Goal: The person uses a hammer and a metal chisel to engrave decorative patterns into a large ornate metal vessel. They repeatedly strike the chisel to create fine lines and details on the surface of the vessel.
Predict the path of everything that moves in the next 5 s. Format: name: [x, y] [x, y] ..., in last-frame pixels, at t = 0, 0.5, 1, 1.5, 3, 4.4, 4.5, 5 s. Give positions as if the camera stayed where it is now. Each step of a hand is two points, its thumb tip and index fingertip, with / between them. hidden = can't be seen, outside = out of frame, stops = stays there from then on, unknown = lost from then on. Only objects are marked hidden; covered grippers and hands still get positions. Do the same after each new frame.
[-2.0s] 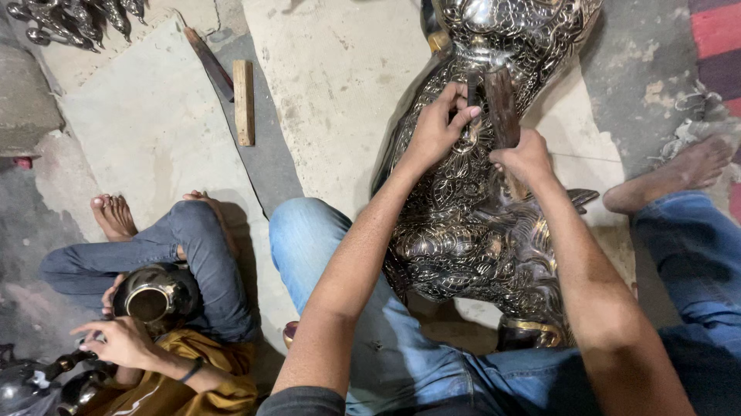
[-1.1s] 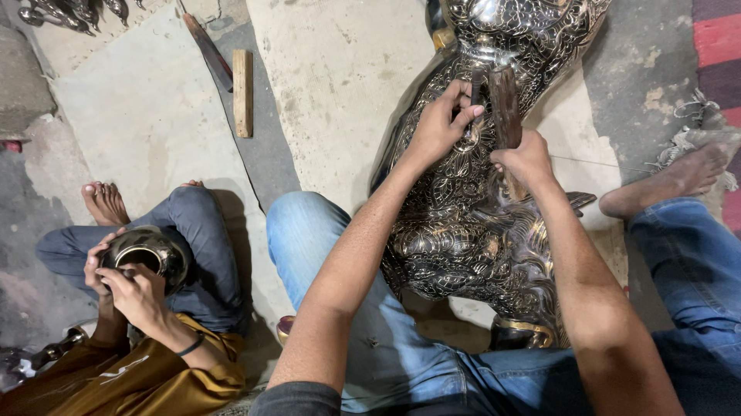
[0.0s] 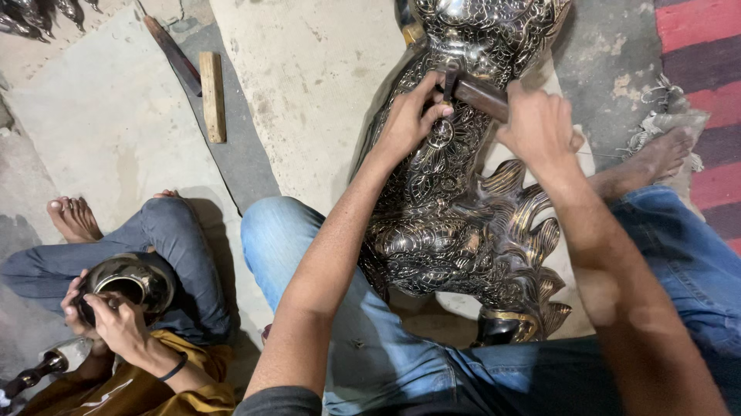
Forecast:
dark wooden mallet stick: [500, 106] [541, 46] [534, 42] [520, 37] [485, 60] [494, 32] [486, 52] [495, 33]
right hand: [524, 114]/[517, 96] [541, 61]/[552, 46] [531, 69]/[532, 36] [526, 71]/[527, 43] [521, 77]/[513, 57] [508, 60]/[497, 35] [519, 64]/[513, 45] [512, 59]/[498, 29]

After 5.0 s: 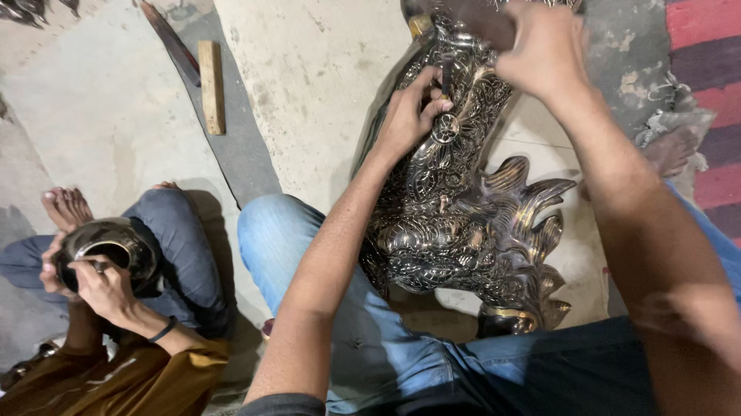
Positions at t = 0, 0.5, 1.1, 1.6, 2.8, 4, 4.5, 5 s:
dark wooden mallet stick: [496, 28] [509, 20] [510, 22] [485, 46] [495, 31] [462, 29] [461, 18] [473, 19]
right hand: [512, 54]/[499, 23] [514, 52]/[504, 7] [495, 58]/[503, 20] [518, 66]/[510, 44] [512, 58]/[502, 16] [513, 53]/[477, 12] [507, 48]/[473, 4] [516, 43]/outside

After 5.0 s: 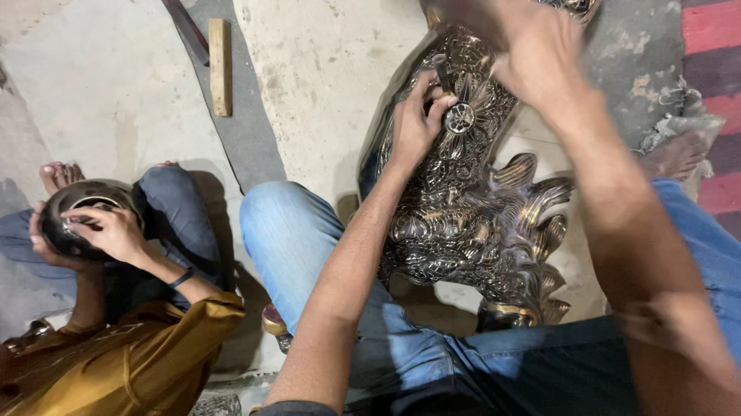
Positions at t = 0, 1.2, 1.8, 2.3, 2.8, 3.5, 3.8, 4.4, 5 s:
dark wooden mallet stick: [480, 21] [460, 37] [472, 49] [480, 20] [478, 21] [458, 38] [448, 44] [433, 54] [430, 62]
small metal chisel: [445, 77] [436, 87] [444, 83] [450, 77] [447, 80] [443, 87] [439, 87] [434, 94] [433, 94]
left hand: [450, 95]/[442, 74] [450, 96]/[437, 71] [454, 98]/[444, 77] [455, 98]/[447, 76] [453, 101]/[444, 77] [452, 100]/[442, 79] [447, 99]/[439, 81] [443, 105]/[438, 94] [441, 103]/[431, 86]
right hand: [522, 47]/outside [510, 37]/[467, 10] [516, 54]/[472, 20] [531, 43]/outside [520, 39]/[477, 1] [513, 44]/[467, 18] [500, 55]/[458, 8] [481, 68]/[445, 19] [463, 56]/[434, 32]

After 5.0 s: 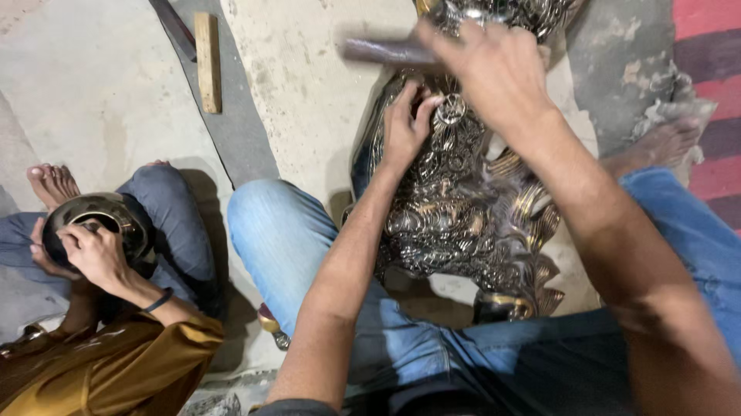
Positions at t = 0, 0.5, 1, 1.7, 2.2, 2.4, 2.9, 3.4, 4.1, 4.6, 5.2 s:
dark wooden mallet stick: [423, 54] [434, 39] [502, 64] [491, 113] [511, 141] [519, 135] [506, 139] [478, 144] [502, 135] [483, 145] [512, 129]
small metal chisel: [427, 87] [427, 85] [438, 59] [429, 112] [443, 134] stops
left hand: [435, 96]/[424, 78] [432, 101]/[420, 85] [447, 76]/[438, 48] [429, 134]/[426, 115] [429, 138]/[438, 136] [430, 138]/[439, 134] [437, 138]/[446, 134] [437, 145]/[446, 140] [431, 138]/[442, 137] [433, 146]/[444, 138] [426, 138]/[446, 134]
right hand: [456, 47]/[427, 24] [481, 32]/[442, 1] [521, 92]/[523, 64] [468, 140]/[491, 120] [473, 168]/[504, 152] [481, 160]/[528, 138] [493, 156]/[517, 145] [483, 175]/[493, 155] [480, 158]/[500, 140] [488, 170]/[499, 145] [485, 160]/[511, 138]

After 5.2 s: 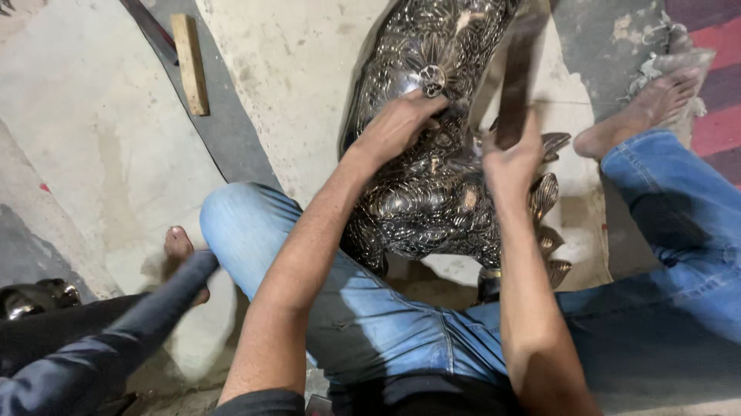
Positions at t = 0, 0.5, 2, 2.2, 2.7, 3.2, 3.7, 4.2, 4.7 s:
dark wooden mallet stick: [515, 95] [484, 105] [504, 91] [490, 98] [479, 92] [446, 69] [442, 75] [446, 92] [434, 94]
small metal chisel: [448, 107] [447, 107] [448, 107] [446, 104] [418, 105] [416, 104] [415, 102] [416, 111] [413, 115]
left hand: [426, 113]/[447, 107] [424, 115]/[445, 104] [415, 107]/[441, 105] [415, 109]/[444, 101] [423, 119]/[417, 94] [417, 118]/[416, 97] [412, 114]/[411, 101] [413, 119]/[415, 108] [408, 122]/[417, 106]
right hand: [489, 130]/[515, 104] [488, 140]/[496, 115] [485, 131]/[495, 104] [486, 132]/[495, 114] [468, 116]/[487, 99] [480, 83]/[465, 60] [476, 88]/[458, 56] [474, 103]/[454, 73] [477, 96]/[463, 77]

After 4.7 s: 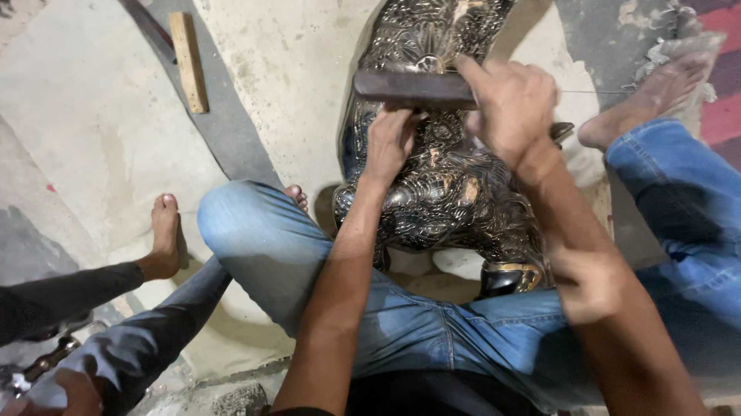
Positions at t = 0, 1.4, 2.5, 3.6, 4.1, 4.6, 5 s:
dark wooden mallet stick: [438, 90] [456, 63] [443, 72] [433, 95] [435, 96] [432, 96] [459, 85]
small metal chisel: [417, 112] [416, 100] [415, 97] hidden hidden hidden [389, 87]
left hand: [412, 119]/[421, 103] [409, 112]/[415, 95] [407, 111]/[412, 92] [406, 116]/[411, 105] [407, 113]/[414, 103] [412, 110]/[414, 102] [403, 100]/[395, 86]
right hand: [482, 91]/[467, 72] [459, 84]/[456, 69] [460, 86]/[455, 66] [473, 109]/[456, 82] [475, 102]/[456, 71] [473, 95]/[457, 68] [489, 108]/[485, 90]

